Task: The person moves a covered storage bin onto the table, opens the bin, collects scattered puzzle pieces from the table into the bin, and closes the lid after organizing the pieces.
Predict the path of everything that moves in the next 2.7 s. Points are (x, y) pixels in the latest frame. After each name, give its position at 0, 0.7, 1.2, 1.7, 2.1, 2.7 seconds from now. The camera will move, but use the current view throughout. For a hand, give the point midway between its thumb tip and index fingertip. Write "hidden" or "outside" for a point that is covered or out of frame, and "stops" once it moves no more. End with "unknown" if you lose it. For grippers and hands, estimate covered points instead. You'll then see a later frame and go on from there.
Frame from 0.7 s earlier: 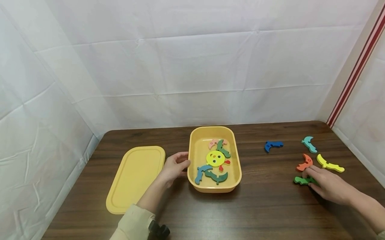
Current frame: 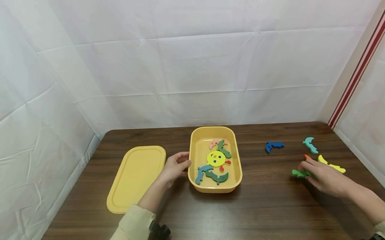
light green puzzle piece: (301, 174) (294, 171) (288, 166) (276, 156) (265, 152) hidden
right hand: (293, 174) (286, 170) (281, 165) (270, 156) (260, 151) unknown

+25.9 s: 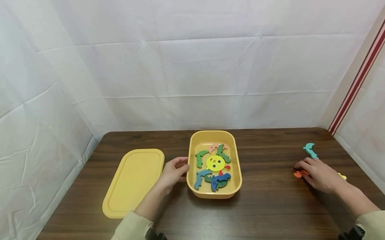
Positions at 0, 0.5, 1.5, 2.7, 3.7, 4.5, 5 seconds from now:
orange puzzle piece: (300, 174) (292, 172) (286, 172) (282, 168) (275, 153) (262, 147) hidden
right hand: (289, 170) (284, 170) (278, 171) (275, 167) (270, 155) (258, 148) unknown

